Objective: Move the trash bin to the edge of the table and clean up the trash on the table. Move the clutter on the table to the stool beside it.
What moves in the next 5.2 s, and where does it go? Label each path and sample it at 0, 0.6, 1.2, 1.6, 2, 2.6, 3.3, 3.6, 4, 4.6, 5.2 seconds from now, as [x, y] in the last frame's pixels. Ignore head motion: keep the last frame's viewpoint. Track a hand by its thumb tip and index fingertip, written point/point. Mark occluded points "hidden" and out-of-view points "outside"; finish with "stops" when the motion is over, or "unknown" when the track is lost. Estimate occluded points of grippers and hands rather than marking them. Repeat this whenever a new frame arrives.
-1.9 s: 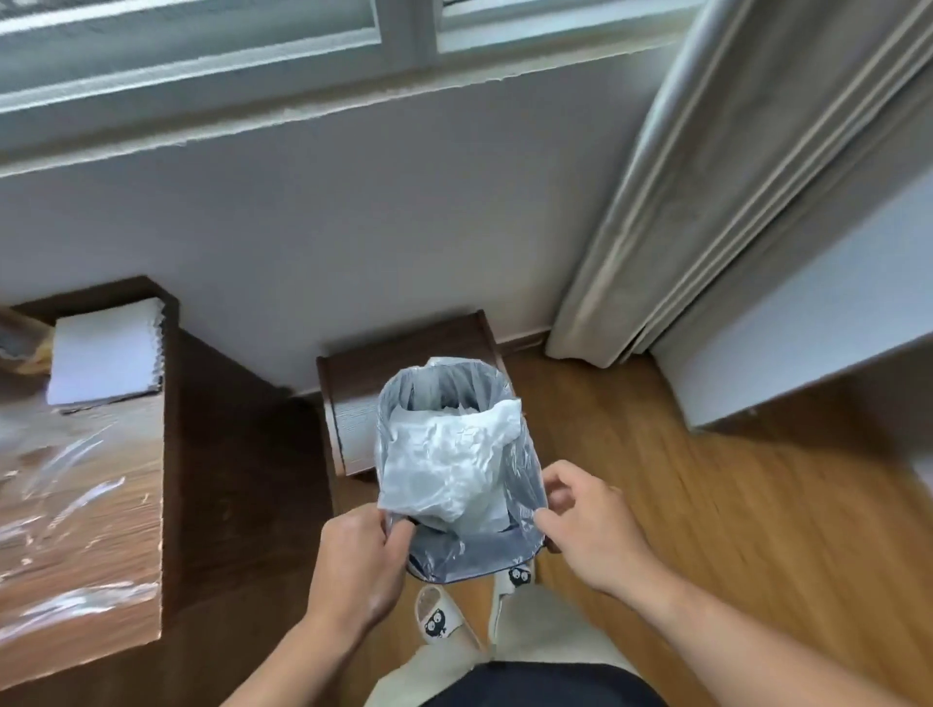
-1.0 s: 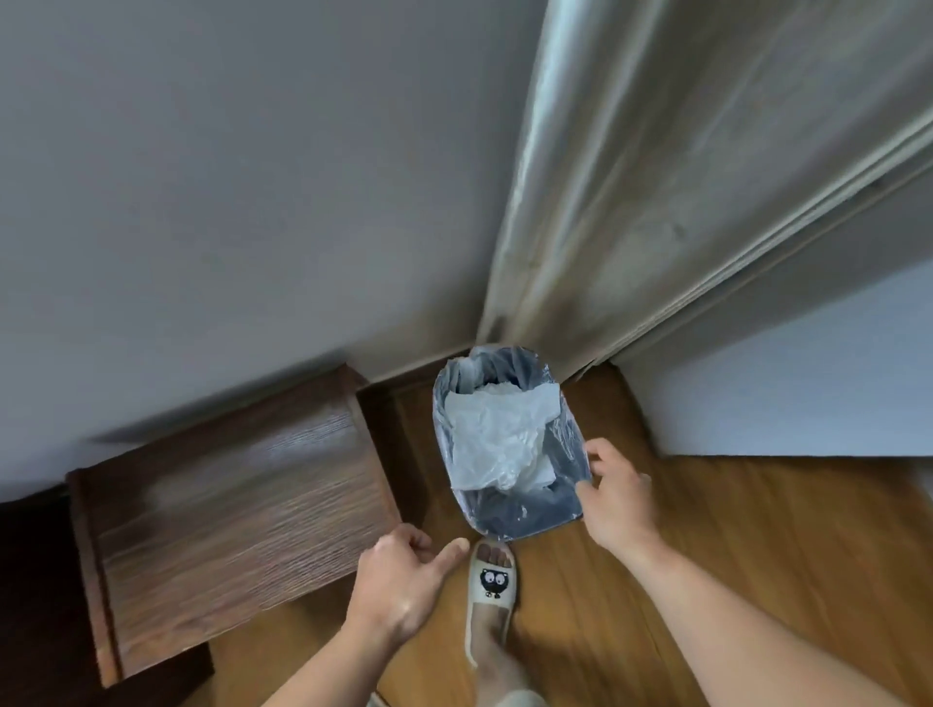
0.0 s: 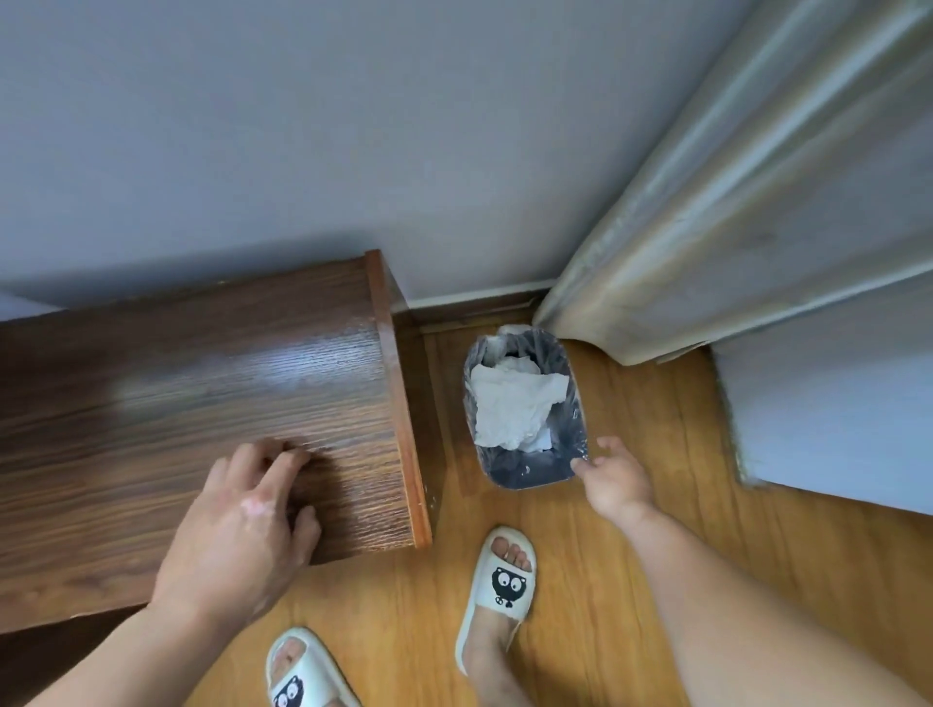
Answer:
right hand: [577, 457]/[595, 439] outside/[544, 611] unknown

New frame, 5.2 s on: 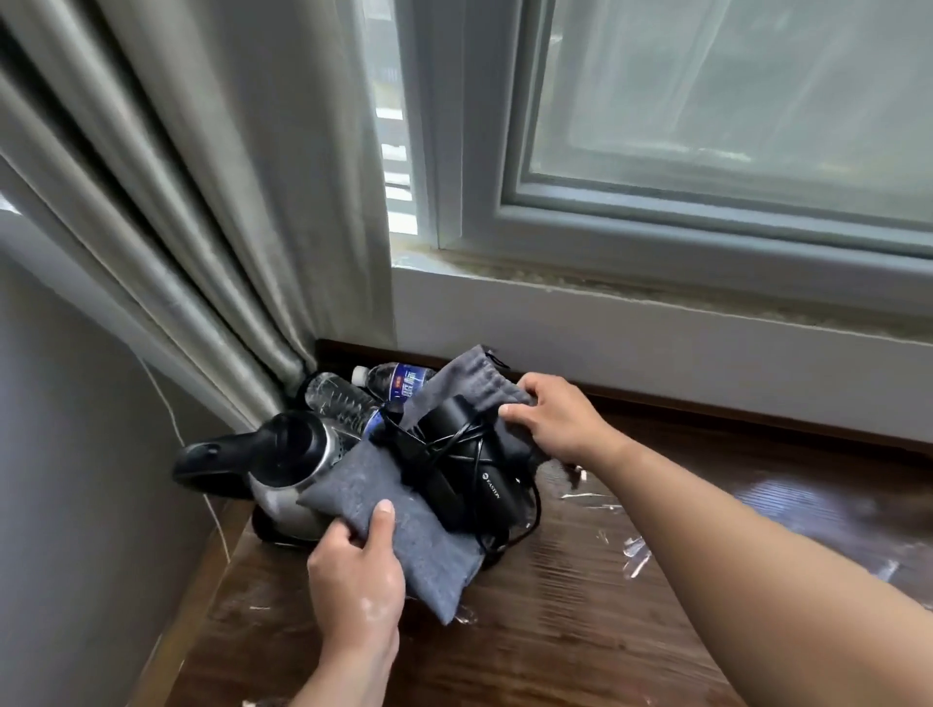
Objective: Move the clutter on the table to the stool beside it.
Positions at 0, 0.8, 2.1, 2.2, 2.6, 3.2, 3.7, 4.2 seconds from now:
gray pouch with black hair dryer: [437, 478] [427, 482] [424, 476] [424, 476] [433, 479] [495, 532] outside outside
black tray with kettle, bottles and glasses: [343, 459] [343, 459] [367, 466] [369, 464] [376, 468] [408, 494] [636, 600] outside
left hand: [382, 495]/[385, 525] [365, 551]/[362, 595] [306, 516]/[274, 452] [309, 518]/[276, 448] [329, 532]/[284, 464] [355, 608]/[288, 503] outside/[519, 596] outside
right hand: [502, 409]/[520, 413] [486, 460]/[514, 410] [433, 531]/[480, 484] [433, 531]/[482, 486] [436, 525]/[490, 482] [501, 612]/[572, 533] outside outside

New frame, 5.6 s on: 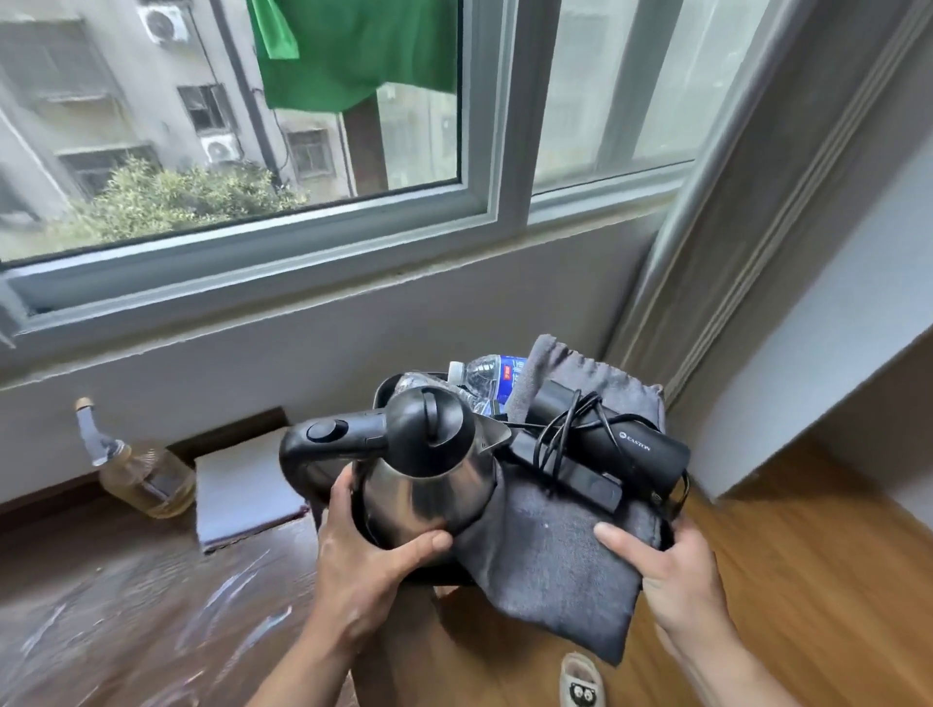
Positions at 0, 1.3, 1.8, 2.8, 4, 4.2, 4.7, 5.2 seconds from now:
gray pouch with black hair dryer: [576, 488] [535, 490] [522, 487] [522, 463] stops
black tray with kettle, bottles and glasses: [488, 478] [499, 504] [490, 503] [470, 486] stops
left hand: [447, 547]/[367, 455] [504, 540]/[441, 522] [494, 532]/[432, 517] [480, 534]/[448, 536] outside outside outside outside
right hand: [598, 534]/[617, 496] [550, 508]/[558, 483] [535, 499]/[543, 471] [571, 491]/[584, 483] [487, 587]/[497, 560] [430, 623]/[445, 591] [258, 626]/[280, 592] [39, 698]/[85, 647]

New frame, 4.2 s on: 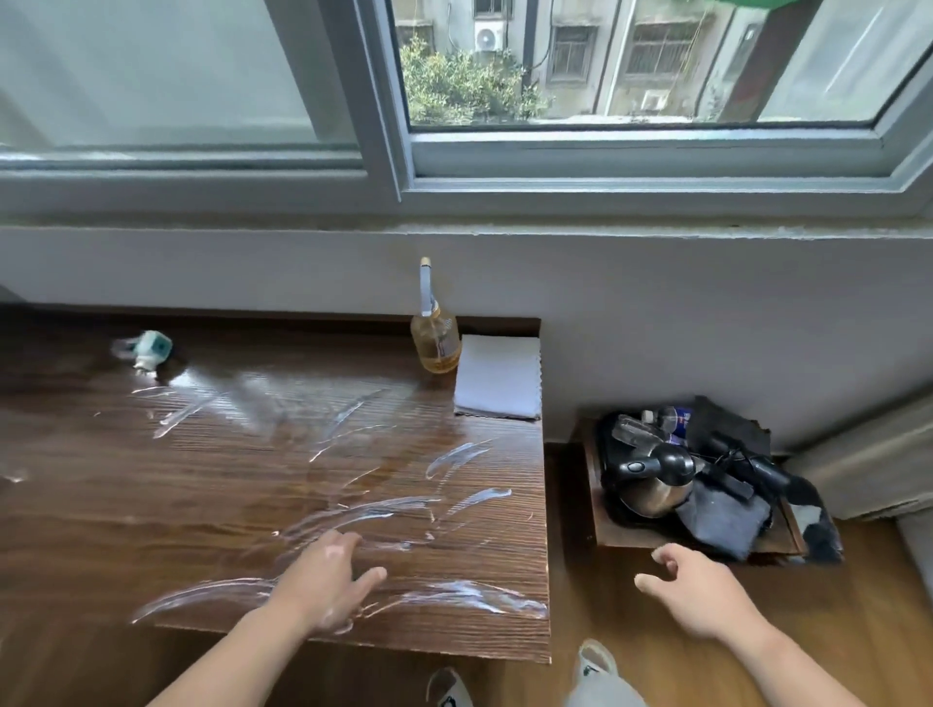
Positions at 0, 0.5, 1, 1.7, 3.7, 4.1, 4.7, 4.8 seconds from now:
teal and white plug-in mosquito repeller: [147, 350] [147, 350] [147, 350] [165, 349] [736, 446] [713, 462] [714, 477] [705, 476]
left hand: [384, 563]/[358, 534] [275, 517]/[246, 501] [161, 414]/[134, 417] [182, 360]/[162, 345] unknown
right hand: [636, 576]/[651, 556] [498, 492]/[512, 474] [357, 455]/[380, 436] [296, 445]/[319, 426] [720, 468]/[742, 453] [695, 480]/[719, 463] [704, 501]/[730, 480] [703, 506]/[731, 486]

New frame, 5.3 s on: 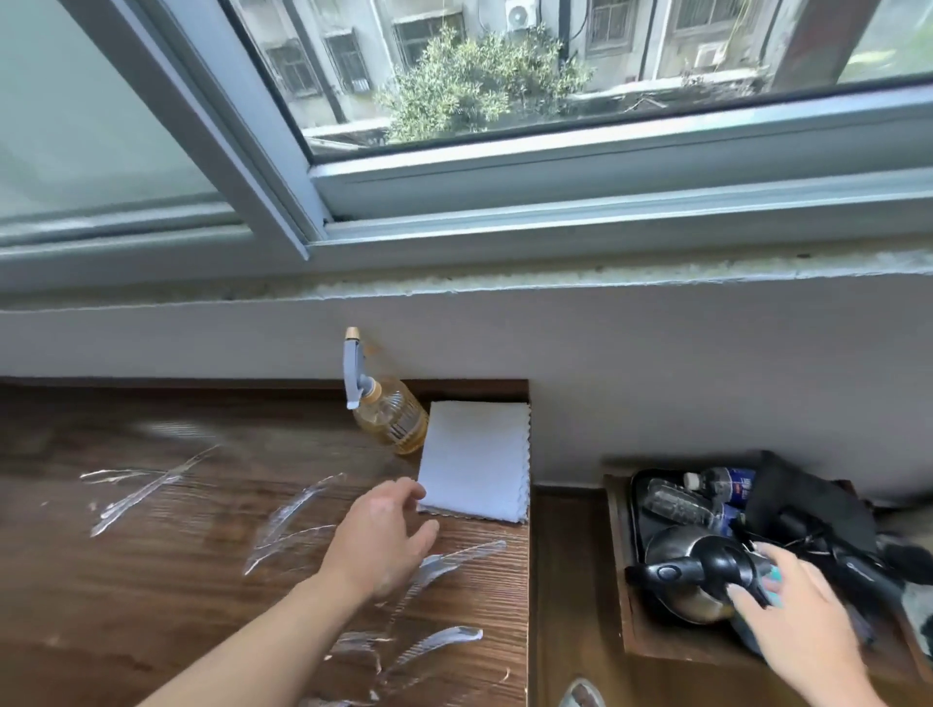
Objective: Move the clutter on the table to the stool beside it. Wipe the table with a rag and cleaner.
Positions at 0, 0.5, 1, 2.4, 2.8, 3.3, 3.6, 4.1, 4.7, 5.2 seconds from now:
amber spray bottle: [388, 410] [388, 410] [393, 403] outside outside outside outside outside outside outside
folded white rag: [475, 459] [475, 459] [473, 459] [480, 451] [480, 449] [497, 554] [490, 566] [488, 507] [463, 457] [452, 642]
left hand: [438, 516]/[427, 492] [364, 437]/[335, 367] [389, 394]/[365, 342] [353, 680]/[358, 623] outside/[348, 700] outside outside outside outside outside/[254, 693]
right hand: [729, 597]/[748, 554] [548, 590]/[565, 540] [440, 462]/[462, 424] [442, 466]/[456, 419] [445, 467]/[458, 416] [452, 596]/[478, 536] [437, 599]/[457, 534] [435, 532]/[461, 479] [408, 468]/[436, 425] [397, 703]/[400, 624]

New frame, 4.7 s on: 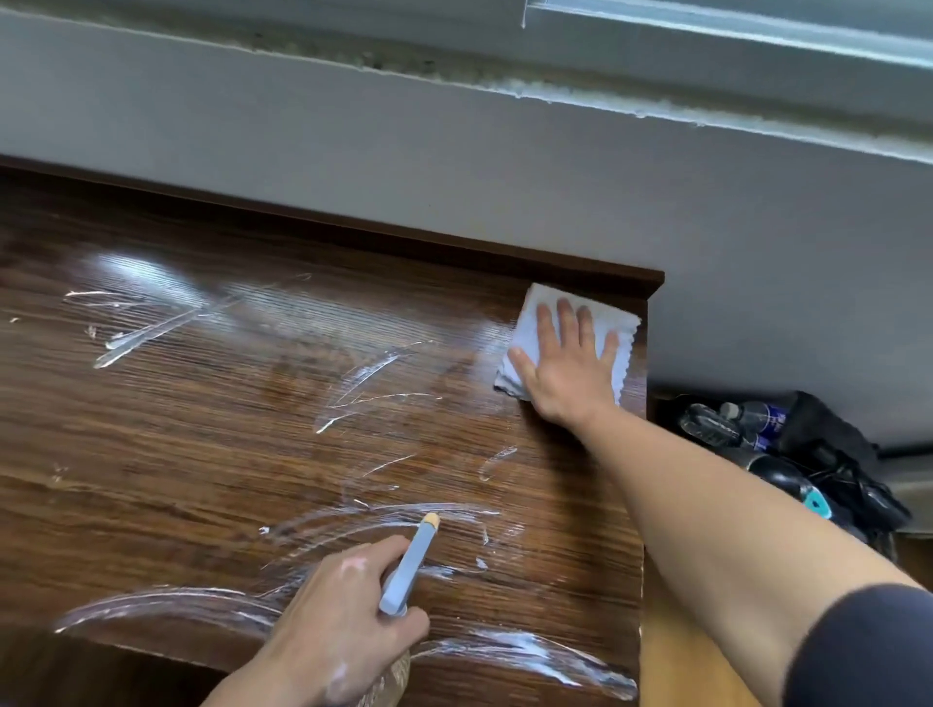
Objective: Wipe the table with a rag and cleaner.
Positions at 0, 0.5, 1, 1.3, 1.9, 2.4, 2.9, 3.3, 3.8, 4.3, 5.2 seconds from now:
amber spray bottle: [382, 649] [344, 654] [354, 666] [361, 675] outside outside outside outside outside outside outside
folded white rag: [570, 347] [552, 524] [582, 337] [578, 445] [578, 479] [581, 435] [598, 627] [583, 442] [527, 636] [579, 464] [531, 644]
left hand: [417, 602]/[412, 573] [410, 568]/[398, 550] [414, 585]/[421, 547] [434, 599]/[440, 562] outside outside outside outside outside outside outside
right hand: [520, 346]/[548, 307] [508, 573]/[501, 502] [531, 341]/[556, 299] [521, 461]/[539, 403] [536, 496]/[548, 432] [544, 456]/[556, 394] [561, 676]/[577, 592] [542, 459]/[570, 410] [490, 689]/[492, 603] [541, 481]/[557, 420] [480, 688]/[492, 596]

